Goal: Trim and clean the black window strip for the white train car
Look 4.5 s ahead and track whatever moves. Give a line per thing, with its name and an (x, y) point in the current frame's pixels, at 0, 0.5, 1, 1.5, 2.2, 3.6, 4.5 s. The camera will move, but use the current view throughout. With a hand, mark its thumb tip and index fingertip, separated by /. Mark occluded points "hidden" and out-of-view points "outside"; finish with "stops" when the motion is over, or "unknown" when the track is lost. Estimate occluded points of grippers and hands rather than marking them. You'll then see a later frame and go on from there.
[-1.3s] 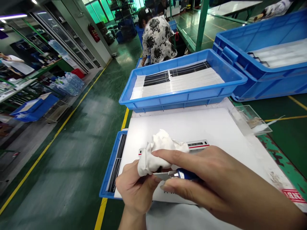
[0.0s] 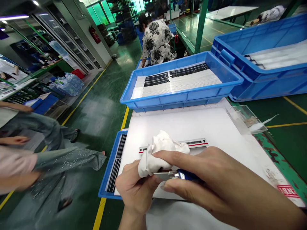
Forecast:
left hand: (159, 171)/(163, 165) (162, 172)/(166, 166) (168, 171)/(170, 164) (171, 172)/(173, 163) (171, 174)/(170, 165) (165, 176)/(164, 168) (160, 175)/(162, 167)
right hand: (166, 183)/(149, 162) (165, 188)/(153, 169) (168, 181)/(157, 166) (169, 182)/(158, 167) (169, 183)/(156, 168) (165, 189)/(154, 172) (162, 188)/(151, 170)

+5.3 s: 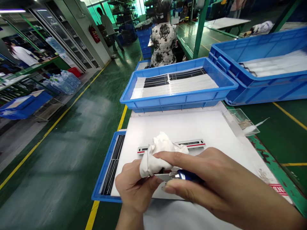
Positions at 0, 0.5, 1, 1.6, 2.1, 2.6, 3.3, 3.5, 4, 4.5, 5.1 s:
white cloth: (160, 151) (160, 153) (160, 153) (161, 155) (161, 155) (159, 155) (159, 156) stops
blue utility knife: (184, 175) (185, 177) (185, 179) (186, 180) (187, 181) (185, 180) (184, 182) (185, 182) (183, 181) stops
black window strip: (162, 171) (163, 172) (163, 174) (164, 176) (164, 177) (163, 176) stops
left hand: (164, 174)/(164, 164) (166, 175)/(165, 165) (166, 178)/(167, 165) (165, 180)/(166, 167) (166, 179)/(166, 168) (162, 179)/(163, 168) (160, 182)/(163, 171) (162, 183)/(164, 170) (166, 182)/(165, 173) (163, 181)/(165, 170) (165, 181)/(164, 175)
right hand: (163, 186)/(152, 168) (164, 186)/(152, 171) (165, 186)/(153, 171) (164, 188)/(152, 173) (166, 191)/(153, 176) (166, 190)/(154, 177) (163, 189)/(153, 176) (166, 189)/(153, 175) (164, 188)/(150, 172) (166, 193)/(154, 177) (165, 190)/(153, 180)

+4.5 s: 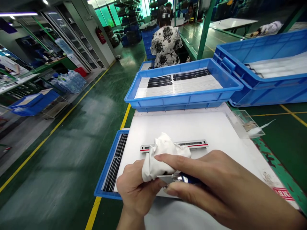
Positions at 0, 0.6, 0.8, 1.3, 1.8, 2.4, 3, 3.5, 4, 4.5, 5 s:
left hand: (165, 176)/(168, 166) (168, 176)/(167, 171) (165, 176)/(167, 171) (169, 176)/(168, 177) (173, 179)/(167, 182) (173, 182)/(169, 182) (168, 178)/(167, 182) (168, 176)/(166, 182) (166, 175)/(168, 182) (166, 174)/(165, 180) (162, 175)/(164, 173)
right hand: (168, 187)/(157, 172) (168, 185)/(156, 174) (166, 190)/(155, 174) (169, 184)/(158, 175) (171, 192)/(160, 179) (171, 192)/(159, 178) (172, 188)/(161, 175) (168, 189)/(155, 172) (169, 184)/(156, 173) (167, 182)/(155, 169) (166, 178)/(157, 173)

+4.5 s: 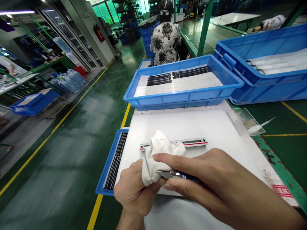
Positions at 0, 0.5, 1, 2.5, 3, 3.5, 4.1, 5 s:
white cloth: (159, 153) (157, 153) (162, 152) (182, 174) (204, 216) hidden hidden hidden
blue utility knife: (184, 176) (181, 174) (193, 161) hidden hidden hidden hidden hidden
black window strip: hidden hidden (159, 165) (160, 196) outside hidden hidden hidden
left hand: (164, 172)/(163, 178) (160, 174)/(162, 172) (159, 171)/(172, 157) (149, 173)/outside (178, 206)/outside unknown
right hand: (165, 181)/(153, 168) (164, 176)/(155, 171) (171, 167)/(159, 146) unknown

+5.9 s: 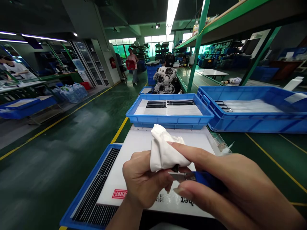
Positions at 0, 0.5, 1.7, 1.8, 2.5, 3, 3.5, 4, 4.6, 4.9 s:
white cloth: (165, 149) (164, 149) (162, 151) (162, 151) (160, 153) (158, 154) (155, 155) (154, 156) (156, 155) (157, 154)
blue utility knife: (201, 178) (197, 175) (191, 177) (190, 177) (187, 180) (186, 181) (182, 182) (181, 181) stops
black window strip: (176, 168) (174, 166) (170, 169) (169, 169) (166, 172) (164, 174) (161, 175) (160, 174) (162, 172) (162, 171)
left hand: (183, 175)/(194, 167) (179, 171)/(185, 164) (172, 173)/(177, 164) (172, 174)/(176, 165) (168, 173)/(175, 171) (169, 181)/(165, 184) (166, 178)/(166, 181) (162, 177)/(166, 179) (165, 175)/(171, 168) (168, 178)/(172, 168)
right hand: (180, 183)/(168, 147) (177, 178)/(165, 151) (167, 182)/(157, 163) (169, 182)/(157, 162) (164, 187)/(156, 167) (162, 188)/(153, 168) (158, 190)/(149, 171) (158, 187)/(149, 171) (162, 184)/(153, 167) (161, 182)/(152, 166)

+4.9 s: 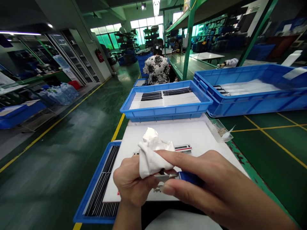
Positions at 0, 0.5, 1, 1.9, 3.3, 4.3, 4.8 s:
white cloth: (153, 153) (154, 152) (154, 154) (153, 153) (153, 157) (152, 158) (151, 159)
black window strip: (162, 171) (162, 171) (162, 171) (161, 171) (161, 176) (160, 177) (159, 178)
left hand: (170, 178)/(173, 167) (166, 177)/(170, 173) (166, 176)/(168, 173) (166, 175)/(170, 173) (164, 183)/(163, 185) (166, 186)/(164, 187) (164, 182)/(162, 187)
right hand: (162, 183)/(150, 166) (163, 182)/(150, 164) (164, 178)/(150, 166) (163, 182)/(149, 167) (161, 188)/(148, 170) (160, 191)/(147, 171) (159, 189)/(147, 173)

